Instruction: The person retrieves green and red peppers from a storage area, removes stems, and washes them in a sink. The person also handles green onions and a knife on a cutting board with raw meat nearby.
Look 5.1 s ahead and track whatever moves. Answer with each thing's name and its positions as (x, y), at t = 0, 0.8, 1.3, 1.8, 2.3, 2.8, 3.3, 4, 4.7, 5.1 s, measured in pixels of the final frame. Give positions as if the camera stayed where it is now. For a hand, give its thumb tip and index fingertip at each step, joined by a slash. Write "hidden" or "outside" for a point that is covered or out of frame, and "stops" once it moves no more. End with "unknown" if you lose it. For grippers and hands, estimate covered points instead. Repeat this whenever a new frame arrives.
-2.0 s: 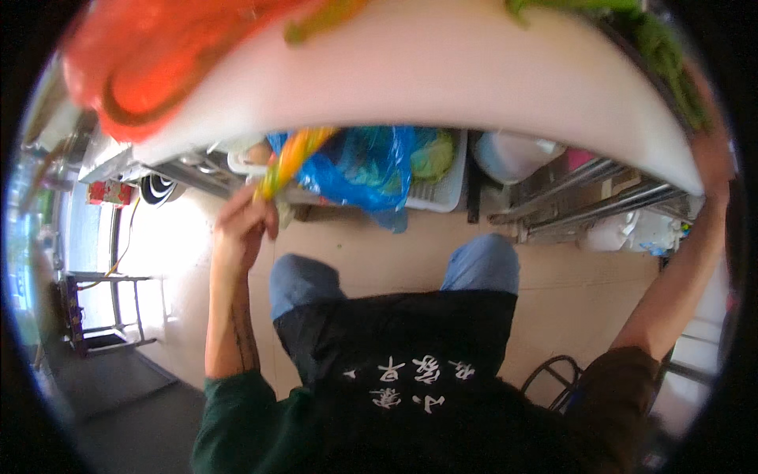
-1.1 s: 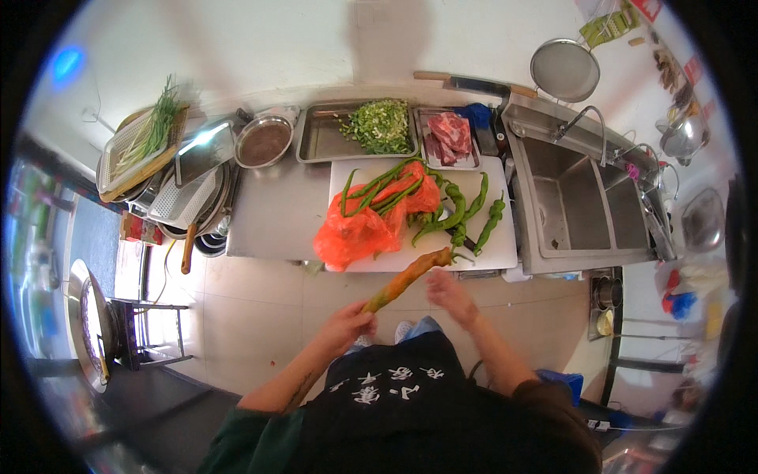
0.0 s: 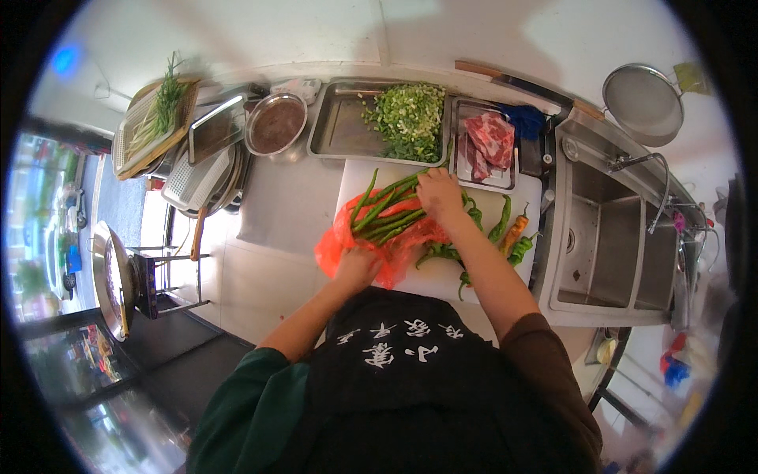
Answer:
red plastic bag: (381, 237) (401, 232) (365, 210) (389, 221) (387, 237) (387, 231) stops
bunch of slender green peppers: (386, 210) (386, 210) (386, 210) (386, 210) (386, 210) (390, 203) (399, 227) (408, 214) (380, 219) (382, 247)
left hand: (378, 265)/(373, 262) (374, 245)/(375, 243) (369, 205)/(364, 183) (376, 214)/(376, 194) (371, 210)/(377, 211) (358, 193)/(364, 190) (375, 203)/(383, 207) (416, 188)/(420, 183) (393, 222)/(394, 227) (399, 259)/(395, 256)
right hand: (421, 187)/(423, 180) (515, 283)/(514, 283) (528, 396)/(527, 394) (536, 385)/(537, 379) (450, 259)/(443, 241) (406, 207)/(401, 189) (431, 238)/(434, 228) (434, 171)/(426, 174) (416, 217)/(407, 211) (409, 229)/(409, 229)

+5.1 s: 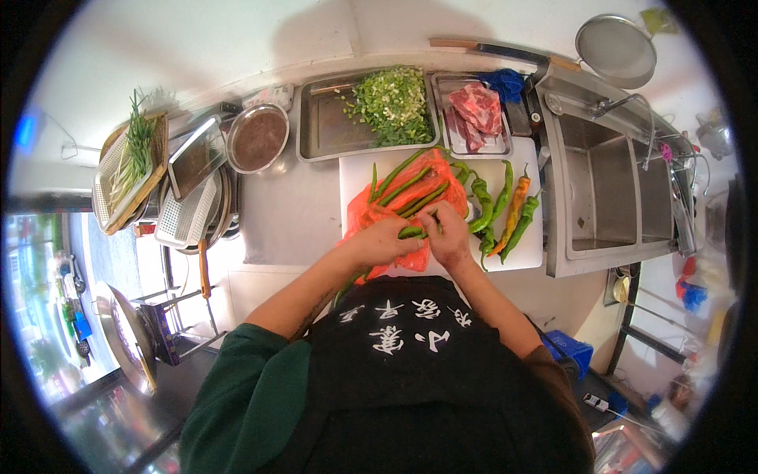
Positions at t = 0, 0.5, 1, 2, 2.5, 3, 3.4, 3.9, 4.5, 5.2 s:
bunch of slender green peppers: (397, 237) (362, 237) (311, 253) (345, 226) (342, 247) (323, 246) (328, 218) (369, 189) (307, 215) (377, 200)
left hand: (420, 246)/(414, 243) (353, 249)/(356, 239) (334, 258)/(341, 251) (346, 233)/(349, 215) (347, 246)/(348, 245) (332, 233)/(328, 232) (336, 217)/(332, 203) (371, 193)/(366, 175) (314, 216)/(307, 203) (380, 215)/(377, 185)
right hand: (423, 213)/(423, 213) (367, 205)/(373, 206) (366, 240)/(367, 236) (366, 193)/(360, 196) (362, 222)/(364, 221) (369, 207)/(372, 202) (373, 186)/(373, 173) (394, 173)/(395, 167) (363, 225)/(369, 225) (399, 204)/(397, 187)

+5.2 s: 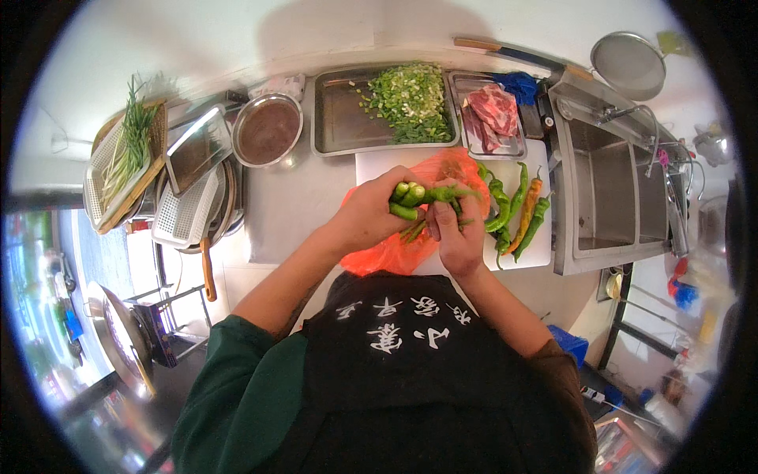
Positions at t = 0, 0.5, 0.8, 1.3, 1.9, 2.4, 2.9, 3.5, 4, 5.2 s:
bunch of slender green peppers: (406, 199) (387, 218) (379, 222) (312, 211) (345, 192) (375, 194) (333, 209) (333, 205) (317, 192) (334, 165)
left hand: (418, 216)/(415, 185) (395, 230)/(387, 210) (379, 233)/(375, 217) (329, 209)/(329, 197) (365, 206)/(365, 185) (374, 211)/(367, 188) (341, 223)/(331, 209) (343, 215)/(335, 201) (343, 186)/(339, 174) (355, 165)/(339, 145)
right hand: (438, 206)/(434, 187) (415, 207)/(410, 198) (403, 203)/(402, 187) (387, 229)/(387, 222) (437, 203)/(439, 184) (408, 182)/(402, 173) (408, 204)/(406, 201) (419, 225)/(415, 214) (419, 245)/(418, 237) (386, 228)/(400, 231)

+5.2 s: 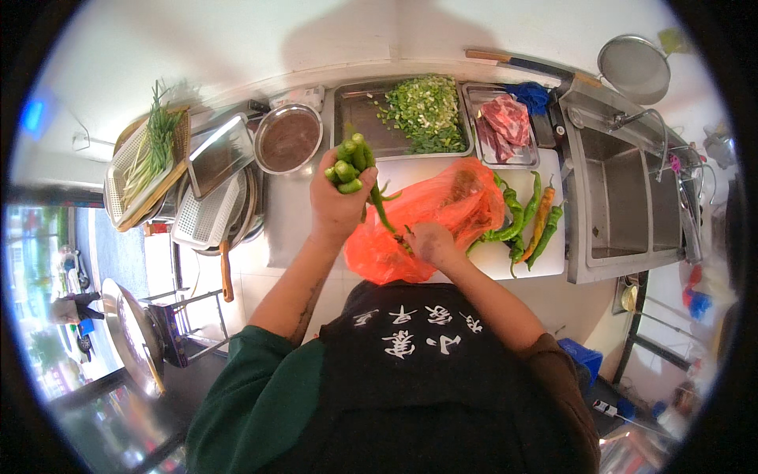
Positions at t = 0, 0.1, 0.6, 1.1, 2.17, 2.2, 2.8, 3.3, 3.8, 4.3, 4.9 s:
bunch of slender green peppers: (354, 169) (360, 175) (366, 212) (363, 208) (372, 199) (374, 199) (370, 186) (371, 188) (367, 195) (394, 170) (361, 211)
left hand: (373, 170)/(358, 151) (382, 180)/(372, 156) (380, 227)/(384, 201) (374, 220)/(373, 200) (388, 209)/(384, 175) (392, 210)/(388, 175) (381, 185)/(377, 161) (361, 172)/(369, 154) (366, 182)/(370, 158) (416, 186)/(409, 152) (369, 222)/(363, 201)
right hand: (403, 234)/(416, 239) (411, 240)/(423, 243) (393, 213)/(390, 212) (400, 216)/(404, 208) (472, 208)/(470, 206) (473, 210)/(470, 208) (550, 204)/(547, 209) (435, 252)/(436, 240) (422, 258)/(422, 243) (428, 149)/(431, 154) (408, 236)/(410, 230)

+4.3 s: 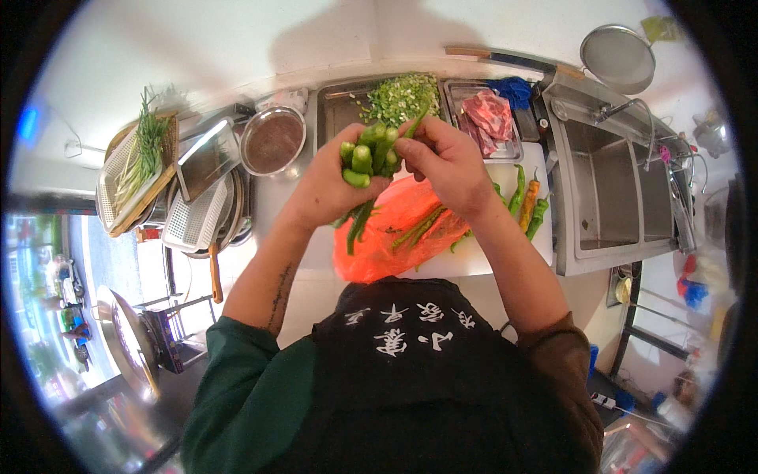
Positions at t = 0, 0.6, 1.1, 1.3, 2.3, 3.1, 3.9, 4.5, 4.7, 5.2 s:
bunch of slender green peppers: (367, 166) (342, 209) (335, 229) (334, 229) (327, 215) (399, 143) (408, 130) (390, 150) (356, 164) (364, 148)
left hand: (389, 180)/(382, 148) (351, 220)/(345, 200) (346, 241)/(341, 220) (345, 239)/(340, 216) (344, 213)/(345, 186) (421, 158)/(408, 121) (427, 141)/(413, 102) (412, 142)/(401, 115) (380, 155)/(372, 132) (379, 129)/(371, 113)
right hand: (400, 143)/(403, 149) (391, 233)/(394, 228) (428, 224)/(429, 221) (435, 222)/(432, 220) (491, 207)/(497, 188) (433, 151)/(436, 142) (444, 132)/(444, 117) (460, 157)/(458, 144) (461, 188)/(459, 160) (459, 172)/(454, 150)

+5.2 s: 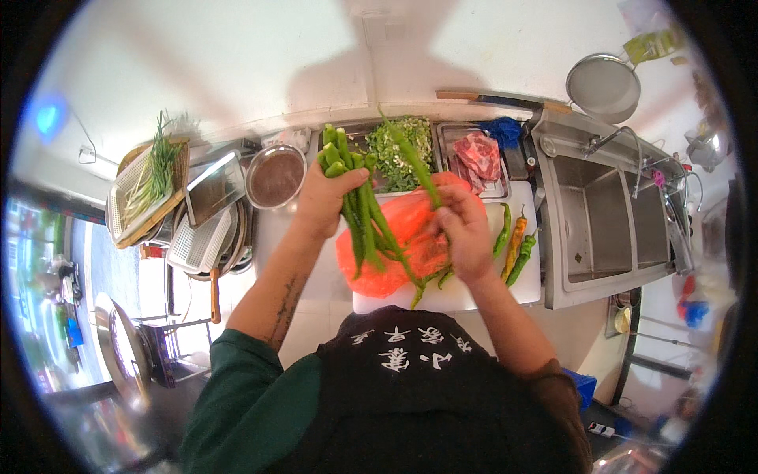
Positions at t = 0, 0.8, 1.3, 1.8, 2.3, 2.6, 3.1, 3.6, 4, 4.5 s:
red plastic bag: (403, 237) (403, 237) (403, 237) (373, 246) (389, 253) (466, 274) (587, 373) (604, 409) (594, 397) (594, 397)
bunch of slender green peppers: (352, 190) (368, 203) (328, 248) (313, 283) (327, 270) (345, 267) (447, 291) (435, 297) (406, 291) (385, 235)
left hand: (365, 173)/(358, 158) (389, 220)/(387, 170) (349, 254)/(355, 227) (336, 277)/(343, 265) (341, 276)/(357, 249) (348, 261)/(361, 231) (429, 272)/(433, 253) (423, 275)/(421, 252) (406, 265)/(397, 246) (400, 232)/(394, 205)
right hand: (438, 211)/(434, 191) (404, 183)/(398, 179) (403, 228)/(405, 215) (395, 261)/(406, 229) (388, 280)/(392, 268) (459, 299)/(465, 280) (580, 384)/(590, 377) (605, 413)/(609, 412) (576, 342)/(578, 336) (513, 254)/(524, 252)

